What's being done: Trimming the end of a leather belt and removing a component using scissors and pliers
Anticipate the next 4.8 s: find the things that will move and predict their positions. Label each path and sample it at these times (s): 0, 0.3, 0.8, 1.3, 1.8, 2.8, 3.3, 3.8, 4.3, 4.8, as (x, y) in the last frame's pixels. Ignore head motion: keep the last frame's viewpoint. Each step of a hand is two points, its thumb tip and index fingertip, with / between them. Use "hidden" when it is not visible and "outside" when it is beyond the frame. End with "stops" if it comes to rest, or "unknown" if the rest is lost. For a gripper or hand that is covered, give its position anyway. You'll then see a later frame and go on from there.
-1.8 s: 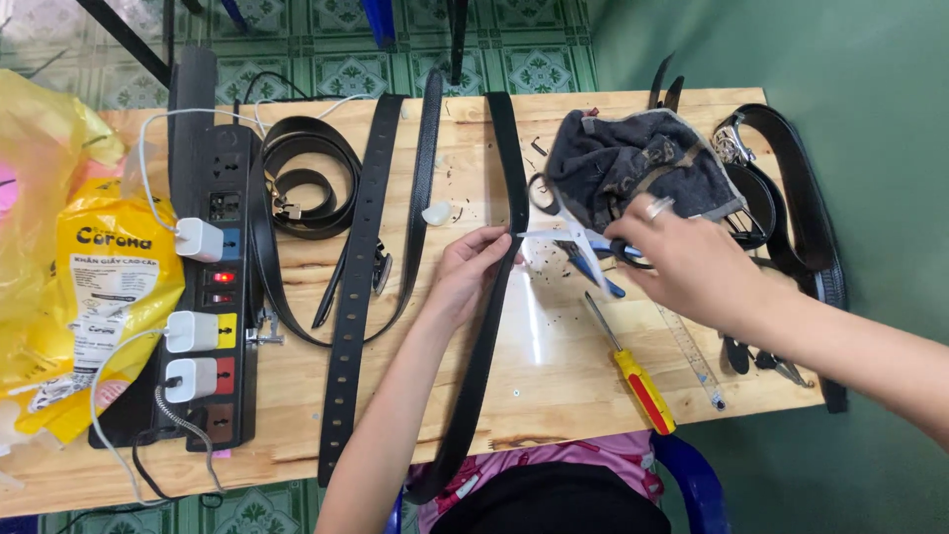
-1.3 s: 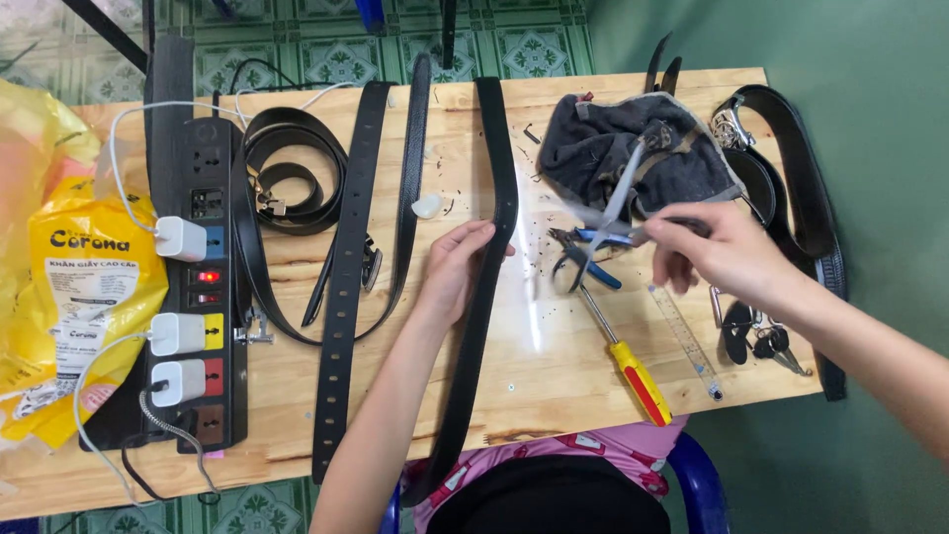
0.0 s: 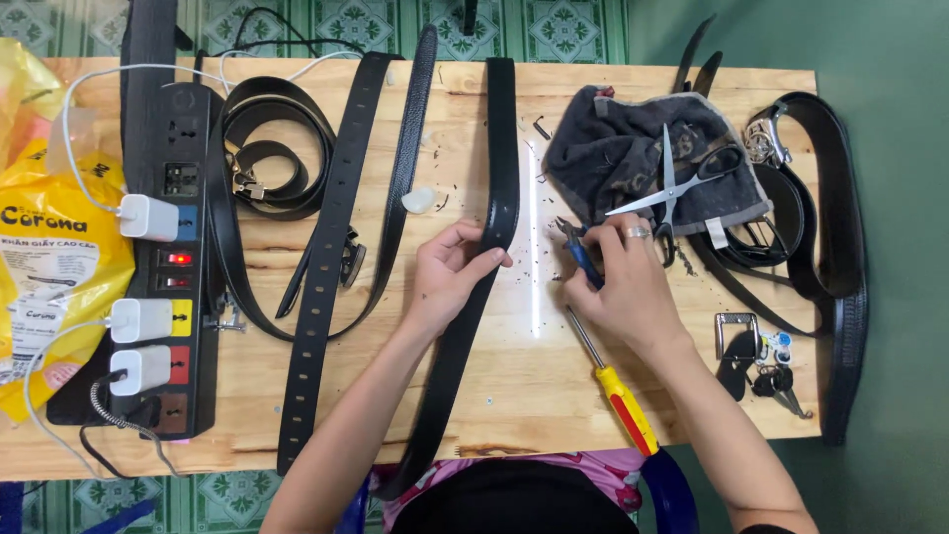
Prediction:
blue-handled cutting pliers: (580, 251) (552, 274) (553, 265) (553, 272) (557, 271) (550, 274) (562, 275) stops
plain black leather belt strap: (497, 245) (502, 248) (509, 249) (510, 253) (512, 252) stops
left hand: (500, 250)/(491, 241) (507, 254)/(501, 244) (512, 257)/(505, 245) (512, 261)/(505, 249) (515, 262)/(508, 247) (517, 263)/(511, 250) stops
right hand: (581, 273)/(591, 246) (534, 278)/(548, 245) (542, 267)/(549, 242) stops

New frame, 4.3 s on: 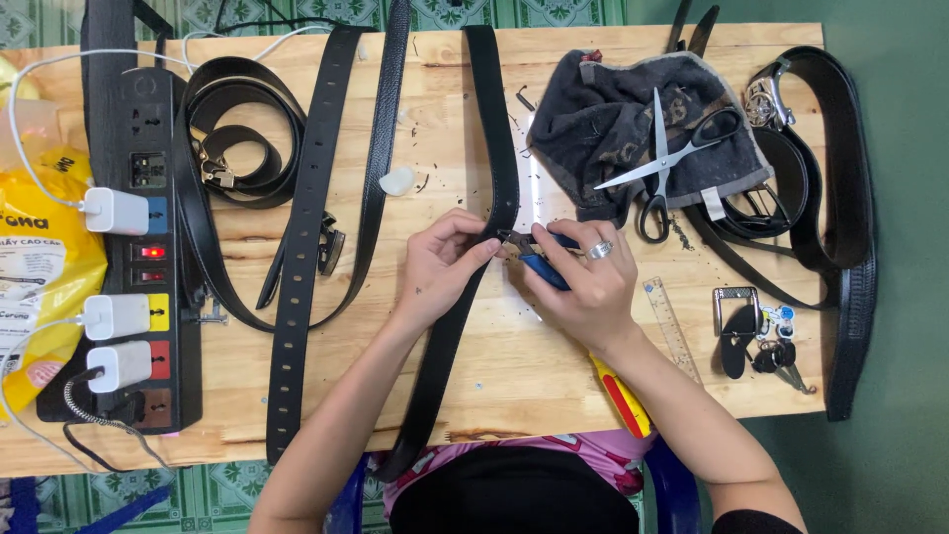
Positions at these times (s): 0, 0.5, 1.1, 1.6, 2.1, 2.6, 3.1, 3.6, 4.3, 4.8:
blue-handled cutting pliers: (537, 257) (536, 257) (535, 258) (543, 261) (539, 259) (534, 255) (535, 258) (559, 253) (562, 258) (552, 263)
left hand: (496, 240)/(493, 229) (500, 240)/(496, 230) (502, 242)/(498, 232) (502, 244)/(496, 231) (500, 243)/(494, 232) (500, 241)/(496, 229) (498, 247)/(497, 237) (500, 244)/(499, 229) (514, 267)/(497, 215) (508, 262)/(492, 242)
right hand: (523, 252)/(535, 230) (525, 252)/(533, 228) (521, 254)/(533, 234) (525, 255)/(533, 233) (521, 252)/(534, 229) (516, 256)/(529, 231) (521, 255)/(531, 235) (540, 247)/(552, 226) (541, 254)/(557, 229) (535, 261)/(544, 236)

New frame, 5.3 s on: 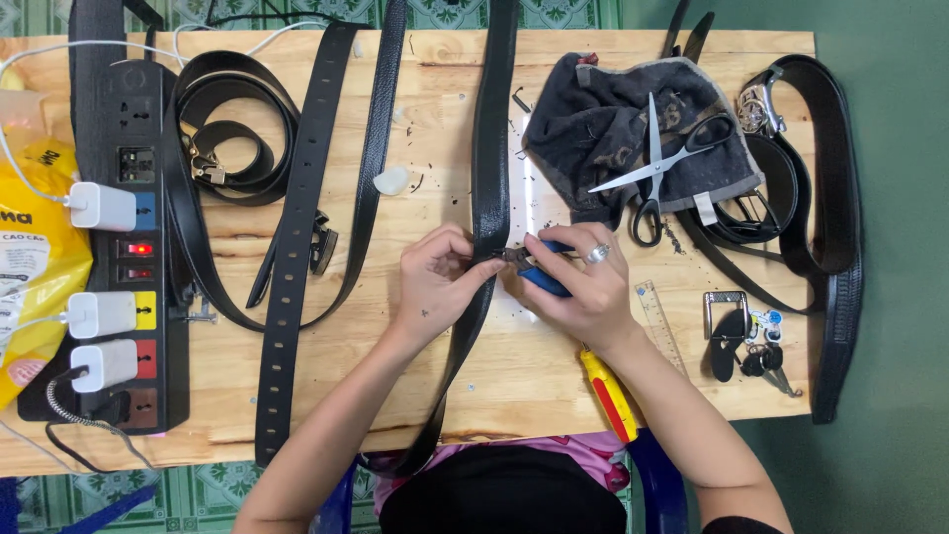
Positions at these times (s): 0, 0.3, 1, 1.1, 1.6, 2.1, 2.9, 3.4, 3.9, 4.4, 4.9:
blue-handled cutting pliers: (537, 267) (549, 275) (565, 269) (564, 271) (563, 270) (567, 269) (557, 258) (553, 263) (554, 264) (552, 266) (567, 260)
plain black leather belt strap: (489, 252) (502, 255) (520, 260) (521, 259) (521, 259) (489, 243) (496, 241) stops
left hand: (500, 258)/(480, 255) (517, 271)/(501, 257) (527, 298)/(515, 273) (527, 293)/(518, 275) (515, 269)/(517, 263) (496, 251)/(497, 245) (497, 251)/(493, 253) stops
right hand: (519, 263)/(523, 242) (530, 280)/(541, 234) (517, 292)/(548, 246) (518, 288)/(546, 256) (520, 270)/(546, 256) (535, 260)/(546, 243) (538, 265)/(547, 255) (537, 261)/(554, 260) (540, 265)/(561, 267) (537, 266)/(560, 270) (543, 260)/(571, 269)

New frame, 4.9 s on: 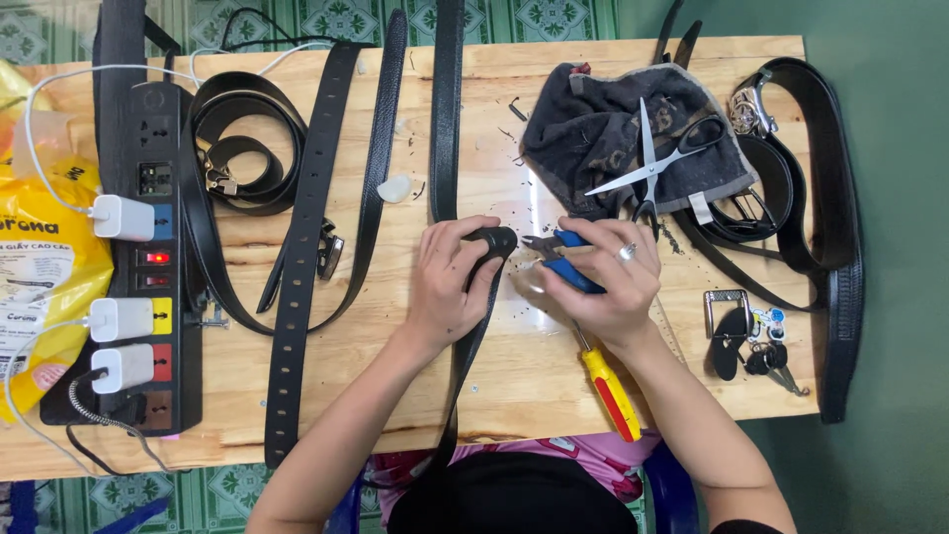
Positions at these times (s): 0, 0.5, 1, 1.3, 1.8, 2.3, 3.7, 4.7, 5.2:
blue-handled cutting pliers: (560, 257) (544, 258) (544, 259) (541, 260) (548, 267) (523, 283) (551, 268) stops
right hand: (538, 256)/(565, 265) (529, 259)/(554, 268) (529, 257)/(556, 267) (525, 262)/(555, 271) (531, 270)/(553, 281) (535, 267)/(541, 288) (525, 274)/(554, 271) (531, 262)/(564, 273) (532, 268)/(562, 276)

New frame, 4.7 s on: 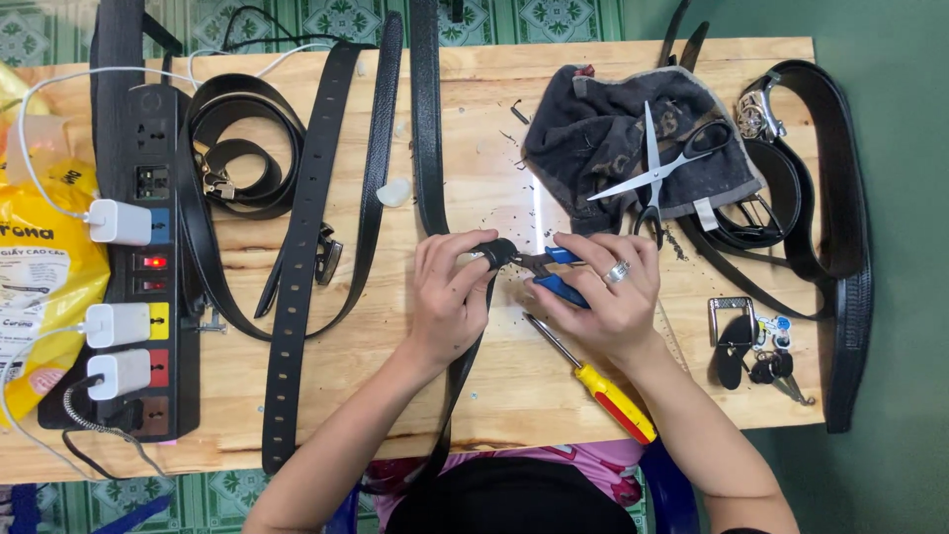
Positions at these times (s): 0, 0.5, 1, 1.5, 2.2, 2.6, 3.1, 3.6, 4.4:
blue-handled cutting pliers: (552, 271) (551, 275) (562, 272) (557, 278) (552, 275) (578, 263) (586, 251) stops
plain black leather belt strap: (498, 252) (490, 257) (491, 267) (493, 272) (489, 272) (497, 303) (476, 281) (474, 287) (480, 302)
left hand: (493, 262)/(494, 268) (489, 261)/(489, 267) (511, 281)/(474, 244) (512, 275)/(500, 257) (505, 273)/(500, 257) (527, 326)/(523, 285) (503, 351)/(486, 262) (492, 372)/(492, 282) (496, 338)/(509, 295)
right hand: (531, 273)/(565, 284) (532, 279)/(563, 287) (537, 278)/(568, 283) (535, 282)/(568, 290) (531, 281)/(564, 289) (556, 268)/(588, 279) (561, 255)/(594, 268) (561, 252)/(593, 269) (555, 247)/(590, 266)

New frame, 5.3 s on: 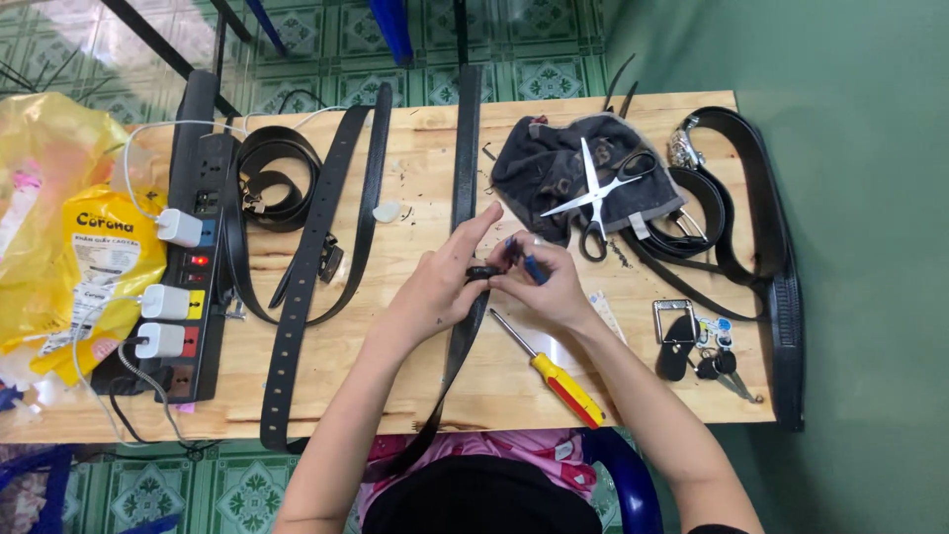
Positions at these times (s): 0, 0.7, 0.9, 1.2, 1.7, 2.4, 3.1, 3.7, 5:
blue-handled cutting pliers: (528, 261) (535, 256) (530, 254) (510, 256) (503, 248) (495, 251) (513, 257) (529, 244) (501, 257)
plain black leather belt strap: (479, 273) (489, 257) (488, 259) (469, 240) (463, 240) (462, 240) (466, 241) (488, 243) (459, 250)
yellow and red screwdriver: (544, 366) (544, 366) (544, 366) (544, 366) (544, 366) (544, 366) (544, 366) (544, 366) (523, 355)
left hand: (486, 284)/(499, 208) (507, 270)/(483, 215) (497, 273)/(488, 249) (470, 240)/(472, 231) (463, 239)/(469, 232) (456, 235)/(466, 231) (464, 243)/(471, 234) (487, 254)/(482, 227) (462, 251)/(449, 220)
right hand: (485, 283)/(524, 283) (495, 253)/(538, 281) (490, 251)/(531, 281) (490, 258)/(514, 259) (482, 253)/(508, 246) (479, 255)/(504, 254) (491, 257)/(523, 276) (494, 258)/(531, 267) (498, 350)/(508, 346)

